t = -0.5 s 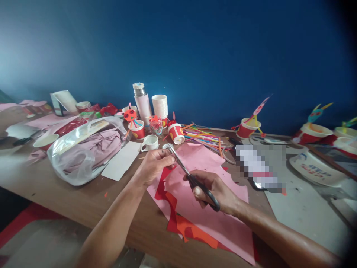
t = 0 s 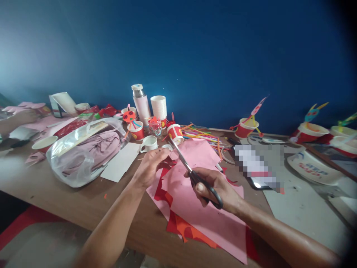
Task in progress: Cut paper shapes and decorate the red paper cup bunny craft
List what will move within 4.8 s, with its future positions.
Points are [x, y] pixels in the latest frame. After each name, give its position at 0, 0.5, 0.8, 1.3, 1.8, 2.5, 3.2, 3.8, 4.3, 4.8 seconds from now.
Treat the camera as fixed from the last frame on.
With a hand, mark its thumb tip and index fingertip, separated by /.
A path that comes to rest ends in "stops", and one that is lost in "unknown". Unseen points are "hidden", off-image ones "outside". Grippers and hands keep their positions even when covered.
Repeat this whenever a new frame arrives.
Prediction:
black-handled scissors: [193, 176] [222, 157] [216, 162] [192, 173] [208, 161] [204, 160] [202, 160] [196, 169] [193, 174] [194, 173]
large pink paper sheet: [204, 205] [204, 183] [189, 196] [179, 216] [179, 216] [179, 216] [181, 208] [178, 201] [177, 198] [181, 200]
small pink paper cutout: [173, 156] hidden hidden hidden hidden hidden [182, 154] [169, 146] [167, 144] [174, 146]
left hand: [169, 151]/[173, 157] [184, 170]/[182, 166] [174, 166]/[175, 166] [170, 152]/[169, 150] [181, 159]/[178, 155] [188, 159]/[186, 157] [186, 155]/[183, 150] [171, 147]/[168, 146] [169, 144]/[165, 145] [175, 147]/[168, 147]
right hand: [194, 186]/[187, 180] [233, 168]/[207, 156] [223, 171]/[202, 163] [192, 177]/[186, 175] [212, 170]/[197, 161] [204, 165]/[195, 163] [205, 164]/[196, 165] [201, 175]/[189, 173] [198, 184]/[187, 181] [199, 183]/[188, 180]

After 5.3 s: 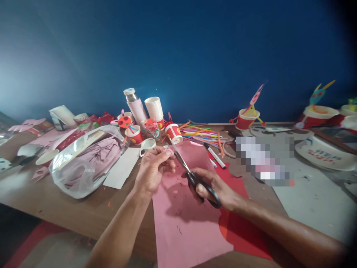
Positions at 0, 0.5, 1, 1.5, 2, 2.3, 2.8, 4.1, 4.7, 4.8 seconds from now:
small pink paper cutout: [171, 152] [175, 154] [177, 156] [177, 156] [178, 157] [177, 157] [177, 157] [177, 156] [175, 160] [175, 160]
left hand: [172, 152]/[167, 155] [176, 155]/[170, 157] [178, 156]/[171, 158] [178, 156]/[170, 158] [179, 157]/[171, 158] [179, 157]/[172, 159] [180, 157]/[172, 159] [178, 156]/[176, 160] [177, 160]/[173, 166] [178, 160]/[172, 166]

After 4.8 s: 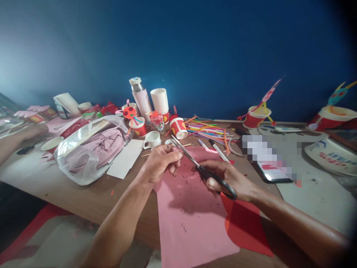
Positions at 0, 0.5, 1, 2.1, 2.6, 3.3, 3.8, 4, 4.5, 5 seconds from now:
left hand: [185, 154]/[179, 159] [185, 156]/[179, 159] [185, 157]/[179, 161] [184, 158]/[178, 161] [183, 154]/[181, 158] [181, 158]/[179, 160] stops

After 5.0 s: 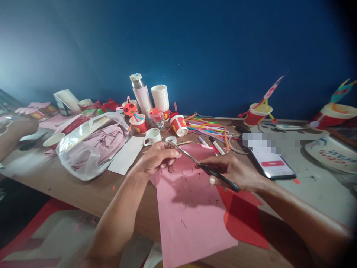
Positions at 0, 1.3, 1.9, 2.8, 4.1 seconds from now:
black-handled scissors: [202, 166] [211, 150] [215, 144] [198, 163] [198, 163]
small pink paper cutout: [181, 153] [204, 171] [201, 163] [186, 147] [187, 149]
left hand: [180, 154]/[179, 157] [209, 174]/[201, 176] [204, 162]/[198, 164] [186, 147]/[184, 149] [188, 148]/[187, 150]
right hand: [206, 181]/[196, 169] [210, 168]/[205, 150] [210, 161]/[209, 145] [196, 176]/[193, 168] [198, 176]/[192, 167]

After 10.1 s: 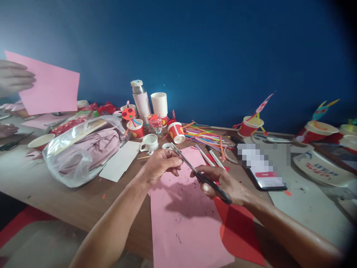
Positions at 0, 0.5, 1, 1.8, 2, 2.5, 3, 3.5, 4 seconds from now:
black-handled scissors: [198, 175] [198, 174] [200, 175] [208, 158] [210, 156] [210, 155] [207, 159] [207, 157] [211, 169]
small pink paper cutout: [182, 161] [182, 160] [182, 162] [184, 159] [186, 159] [184, 158] [183, 155] [175, 149] [152, 169]
left hand: [183, 161]/[181, 163] [182, 162]/[180, 164] [183, 163]/[181, 166] [185, 159]/[187, 161] [186, 159]/[188, 163] [185, 155]/[184, 160] [185, 154]/[180, 157] [176, 149]/[172, 150] [155, 167]/[153, 168]
right hand: [199, 189]/[191, 178] [199, 190]/[191, 178] [202, 191]/[195, 181] [205, 167]/[201, 158] [205, 163]/[202, 156] [209, 161]/[207, 152] [208, 165]/[205, 157] [213, 165]/[206, 157] [216, 179]/[210, 167]

